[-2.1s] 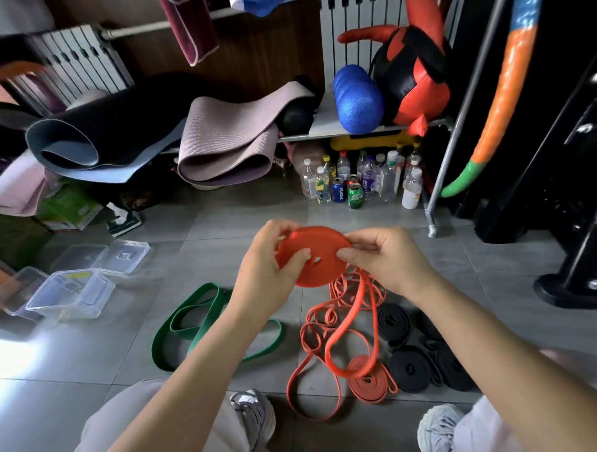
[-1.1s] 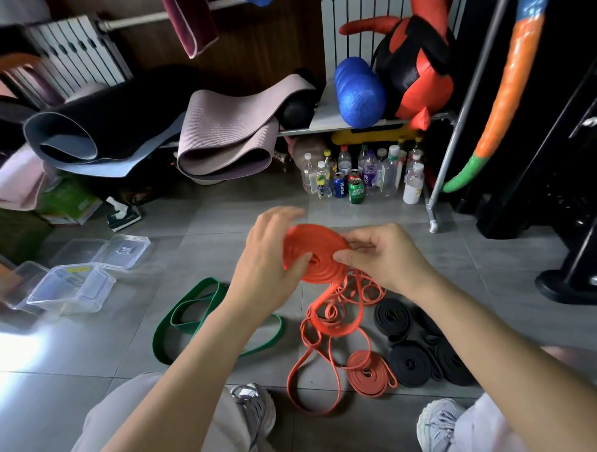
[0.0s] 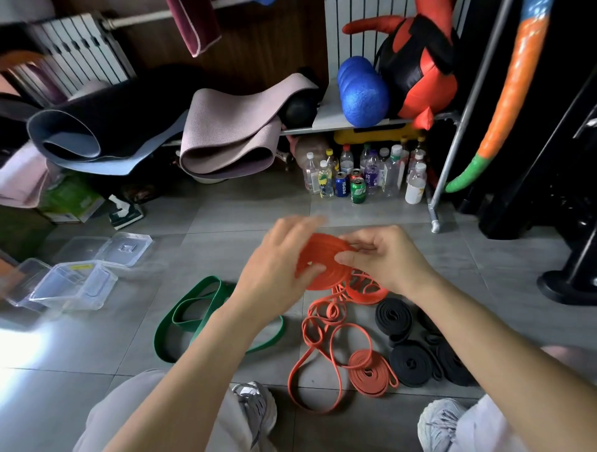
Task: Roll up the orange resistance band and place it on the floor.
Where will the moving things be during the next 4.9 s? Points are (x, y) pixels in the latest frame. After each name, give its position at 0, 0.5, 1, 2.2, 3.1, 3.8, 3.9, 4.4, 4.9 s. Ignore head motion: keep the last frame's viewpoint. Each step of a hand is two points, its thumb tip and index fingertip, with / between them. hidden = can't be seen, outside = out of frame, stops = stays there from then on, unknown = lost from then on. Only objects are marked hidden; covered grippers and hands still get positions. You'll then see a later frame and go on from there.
bright orange resistance band: (325, 262) (318, 243) (367, 216) (425, 278) (426, 278) (384, 272) (376, 276) (342, 319) (355, 332)
dull red-orange resistance band: (322, 345) (322, 345) (322, 345) (322, 345) (322, 345) (317, 330) (313, 319) (299, 294) (303, 300)
left hand: (321, 263)/(322, 221) (307, 233)/(316, 199) (358, 200)/(363, 171) (419, 287)/(414, 284) (423, 288)/(425, 283) (367, 325)/(342, 324) (350, 323)/(320, 309) (322, 309)/(316, 306) (344, 349)/(346, 350)
right hand: (333, 257)/(329, 239) (346, 243)/(337, 225) (390, 208)/(391, 204) (434, 286)/(439, 287) (432, 288)/(441, 284) (391, 283)/(396, 278) (383, 286)/(389, 282) (347, 326)/(350, 328) (365, 338)/(373, 344)

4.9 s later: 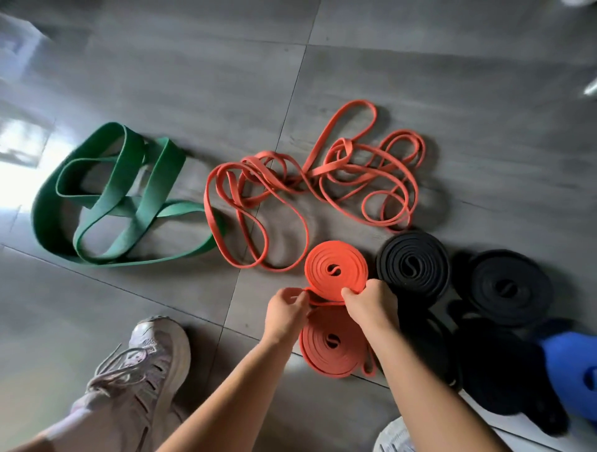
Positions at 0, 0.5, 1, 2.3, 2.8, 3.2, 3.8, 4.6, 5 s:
bright orange resistance band: (335, 270) (338, 270) (331, 285) (331, 285) (331, 285) (331, 285) (331, 285) hidden hidden
dull red-orange resistance band: (256, 200) (256, 201) (214, 172) hidden hidden hidden hidden hidden hidden
left hand: (307, 295)/(310, 296) (293, 267)/(278, 254) (190, 127)/(171, 130) unknown
right hand: (347, 287)/(359, 294) (338, 277)/(353, 287) (340, 243)/(352, 247) unknown

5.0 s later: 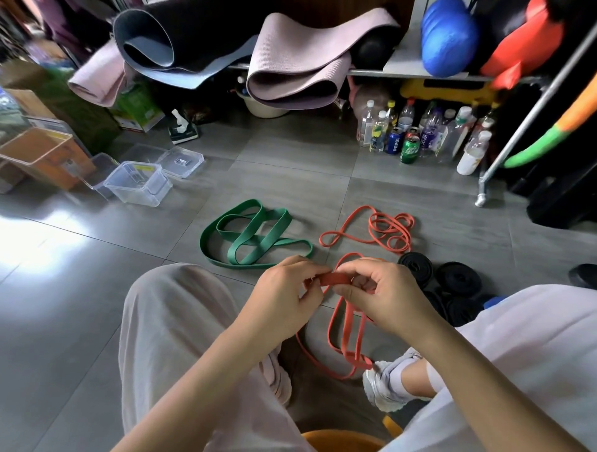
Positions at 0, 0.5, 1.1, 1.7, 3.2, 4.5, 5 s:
dull red-orange resistance band: (336, 282) (339, 280) (344, 273) (351, 261) (344, 226) (342, 231) (343, 213)
left hand: (317, 281)/(335, 269) (330, 285)/(331, 274) (345, 282)/(344, 269) (346, 268)/(350, 256) (335, 228)/(342, 220) (345, 235)/(352, 205) (341, 220)/(339, 201)
right hand: (332, 287)/(328, 278) (343, 284)/(340, 273) (341, 280)/(334, 269) (356, 273)/(352, 259) (343, 244)/(342, 232) (345, 243)/(342, 236) (344, 232)/(350, 216)

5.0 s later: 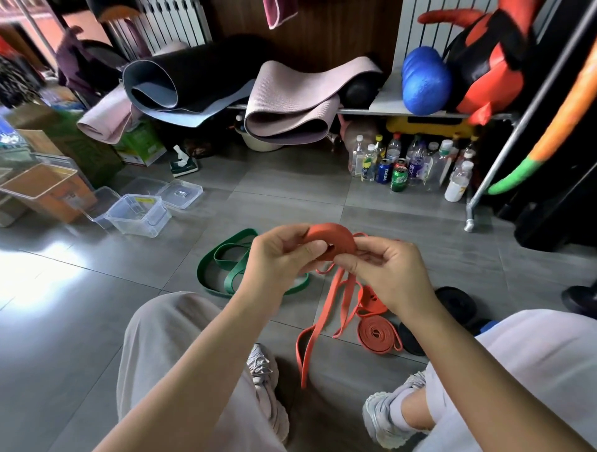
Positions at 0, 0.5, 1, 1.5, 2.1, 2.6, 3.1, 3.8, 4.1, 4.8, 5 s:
dull red-orange resistance band: (329, 242) (332, 257) (333, 241) (328, 237) (332, 204) (337, 157) (341, 194) (347, 181) (339, 197) (344, 192) (335, 182)
left hand: (328, 249)/(326, 231) (324, 252)/(333, 244) (324, 245)/(328, 231) (314, 240)/(327, 224) (330, 209)/(335, 174) (331, 163)/(332, 147) (333, 190)/(340, 176) (341, 189)/(340, 174) (335, 194)/(343, 186) (338, 196)/(343, 172) (327, 183)/(331, 168)
right hand: (331, 260)/(335, 244) (333, 266)/(330, 254) (338, 254)/(338, 240) (333, 255)/(333, 241) (343, 212)/(334, 201) (346, 169)/(346, 148) (343, 197)/(339, 187) (354, 186)/(351, 176) (346, 201)/(342, 189) (344, 196)/(342, 189) (346, 191)/(343, 172)

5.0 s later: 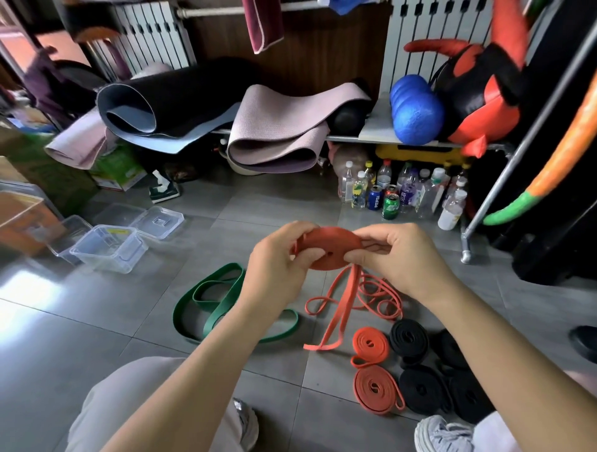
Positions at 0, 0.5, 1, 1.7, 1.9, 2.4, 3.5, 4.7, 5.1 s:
dull red-orange resistance band: (328, 248) (327, 238) (323, 252) (333, 268) (329, 253) (336, 267) (330, 277) (334, 276) (327, 261)
left hand: (318, 247)/(324, 232) (320, 244)/(312, 224) (316, 251)/(327, 222) (320, 258)/(343, 237) (313, 248)/(330, 218) (320, 272)/(344, 231) (321, 269)/(327, 262) (323, 269)/(341, 245) (314, 254)/(314, 225)
right hand: (342, 258)/(338, 238) (345, 247)/(340, 233) (335, 263)/(333, 242) (337, 264)/(330, 247) (340, 261)/(339, 242) (343, 271)/(336, 258) (343, 277)/(336, 267) (341, 278)/(340, 259) (350, 276)/(345, 258)

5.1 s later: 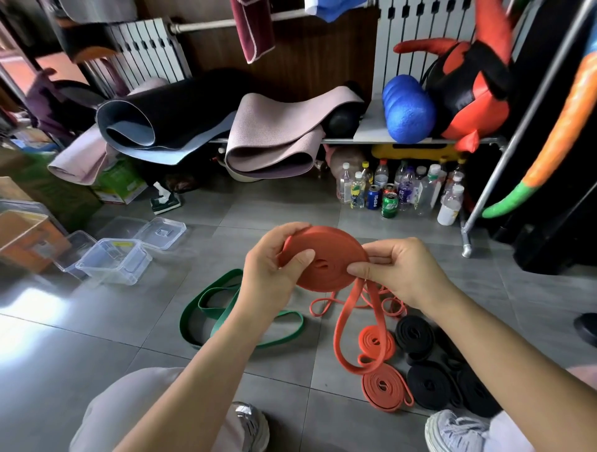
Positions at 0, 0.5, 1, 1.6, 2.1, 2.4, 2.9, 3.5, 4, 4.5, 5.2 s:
dull red-orange resistance band: (325, 259) (334, 277) (332, 278) (345, 283) (274, 244) (259, 253) (260, 254) (323, 291) (325, 291) (326, 276) (332, 280)
left hand: (312, 254)/(310, 225) (323, 274)/(339, 245) (326, 273)/(324, 267) (326, 275)/(351, 251) (261, 238)/(264, 201) (246, 246)/(250, 213) (248, 248)/(250, 216) (310, 283)/(330, 254) (323, 270)/(329, 264) (311, 250)/(318, 245) (315, 269)/(332, 241)
right hand: (348, 273)/(343, 255) (340, 284)/(337, 263) (345, 282)/(341, 266) (345, 284)/(342, 271) (370, 281)/(373, 282) (395, 276)/(373, 270) (390, 246)/(386, 271) (340, 292)/(336, 275) (341, 286)/(338, 273) (352, 282)/(347, 264) (356, 283)/(348, 267)

